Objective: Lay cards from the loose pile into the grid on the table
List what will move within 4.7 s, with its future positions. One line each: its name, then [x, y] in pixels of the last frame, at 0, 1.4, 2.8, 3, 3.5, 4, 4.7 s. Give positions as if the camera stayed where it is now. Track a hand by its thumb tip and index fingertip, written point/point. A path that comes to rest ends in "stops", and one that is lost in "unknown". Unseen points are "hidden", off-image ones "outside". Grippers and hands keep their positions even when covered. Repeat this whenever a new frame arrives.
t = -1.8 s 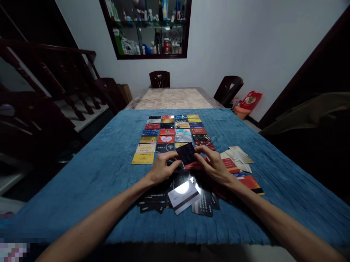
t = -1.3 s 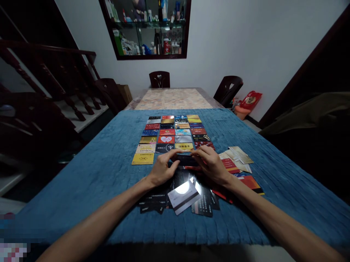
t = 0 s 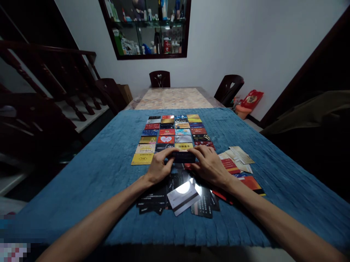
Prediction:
dark blue card: [184, 156] [169, 147] [148, 132] stops
left hand: [173, 157]/[180, 151] [164, 155]/[168, 140] [144, 136]/[147, 131] [144, 137]/[147, 133] [145, 137]/[146, 134] [146, 133]/[148, 133] [172, 150]/[173, 153]
right hand: [192, 160]/[187, 150] [179, 155]/[174, 143] [155, 136]/[155, 133] [155, 137]/[155, 134] [155, 137]/[154, 133] [165, 136]/[164, 134] [186, 156]/[185, 157]

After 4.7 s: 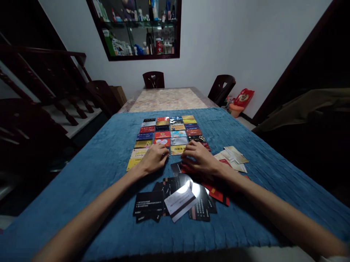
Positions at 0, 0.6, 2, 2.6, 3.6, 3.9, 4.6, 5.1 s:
pale lavender card with magnetic stripe: [181, 202] [179, 204] [180, 178] [184, 169] [180, 165] [179, 164] [178, 161] [178, 160]
left hand: [168, 154]/[169, 157] [172, 164]/[173, 168] [180, 188]/[181, 173] [176, 169]/[176, 175] [169, 167]/[177, 162] [169, 166]/[176, 160] [167, 164]/[177, 154] [167, 164]/[176, 154]
right hand: [183, 159]/[181, 161] [185, 210]/[177, 188] [184, 186]/[180, 173] [190, 170]/[186, 171] [190, 166]/[183, 160] [189, 167]/[182, 157] [189, 164]/[182, 155] [190, 163]/[181, 153]

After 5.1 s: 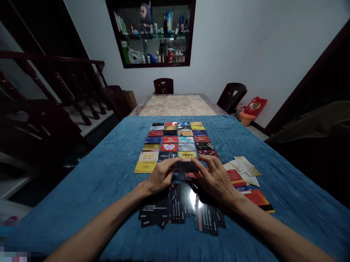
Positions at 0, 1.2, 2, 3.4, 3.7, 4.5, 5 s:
pale lavender card with magnetic stripe: [186, 166] [175, 151] [159, 127] stops
left hand: [175, 168]/[184, 159] [168, 159]/[174, 144] [156, 131]/[158, 126] [154, 131]/[156, 129] [153, 129]/[155, 129] [177, 157]/[178, 160] [190, 186]/[190, 185]
right hand: [198, 170]/[190, 158] [182, 159]/[179, 148] [167, 131]/[164, 128] [163, 130]/[162, 129] [164, 129]/[162, 127] [184, 148]/[183, 150] [197, 167]/[194, 170]

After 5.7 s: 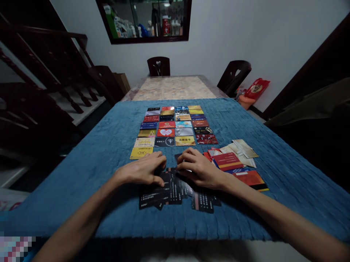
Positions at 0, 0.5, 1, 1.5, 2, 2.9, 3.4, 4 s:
black card with white text: [155, 186] [162, 179] [168, 173] [169, 170] [175, 161] [174, 155] [178, 150] [176, 152]
left hand: [165, 185]/[162, 171] [171, 166]/[171, 166] [173, 179]/[172, 170] [174, 174]/[174, 171] [170, 158]/[174, 161] [173, 154]/[173, 155] [170, 155]/[170, 153] [167, 155]/[173, 148]
right hand: [180, 173]/[175, 173] [177, 179]/[172, 170] [176, 177]/[174, 171] [177, 168]/[178, 166] [182, 160]/[178, 157] [181, 164]/[177, 160] [191, 151]/[186, 149] [189, 153]/[183, 144]

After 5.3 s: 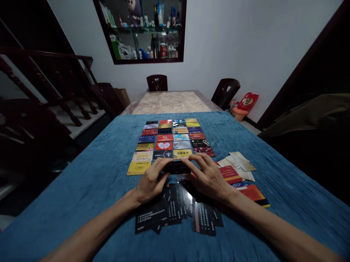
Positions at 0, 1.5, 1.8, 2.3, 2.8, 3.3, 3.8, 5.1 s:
black card with white text: [177, 167] [160, 132] [155, 124] [152, 120] stops
left hand: [167, 172]/[175, 160] [153, 139]/[158, 126] [149, 129]/[153, 121] [147, 124]/[149, 118] [147, 123]/[151, 121] [146, 124]/[151, 122] [147, 125]/[151, 123] [159, 152]/[163, 151]
right hand: [186, 171]/[181, 159] [167, 136]/[163, 127] [162, 129]/[158, 121] [157, 123]/[155, 118] [156, 122]/[155, 121] [157, 123]/[156, 123] [158, 124]/[156, 123] [166, 142]/[166, 144]

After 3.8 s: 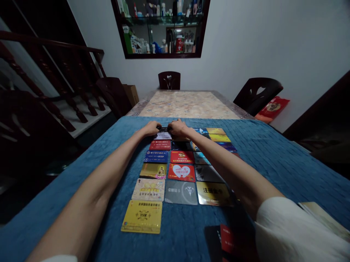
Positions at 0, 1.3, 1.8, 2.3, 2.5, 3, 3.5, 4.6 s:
red card with magnetic stripe: [237, 242] [237, 242] [237, 242] [241, 244] [230, 235] [219, 227] [222, 228] [220, 217]
left hand: [157, 131]/[162, 128] [176, 190]/[182, 186] [214, 248]/[220, 241] outside outside/[237, 251] [215, 251]/[218, 240] [217, 248]/[215, 238] [201, 225]/[220, 219]
right hand: [170, 131]/[168, 130] [187, 169]/[185, 169] [235, 233]/[229, 229] [255, 256]/[245, 249] [254, 259]/[239, 249] outside/[229, 243] [247, 250]/[232, 238] [247, 225]/[233, 219]

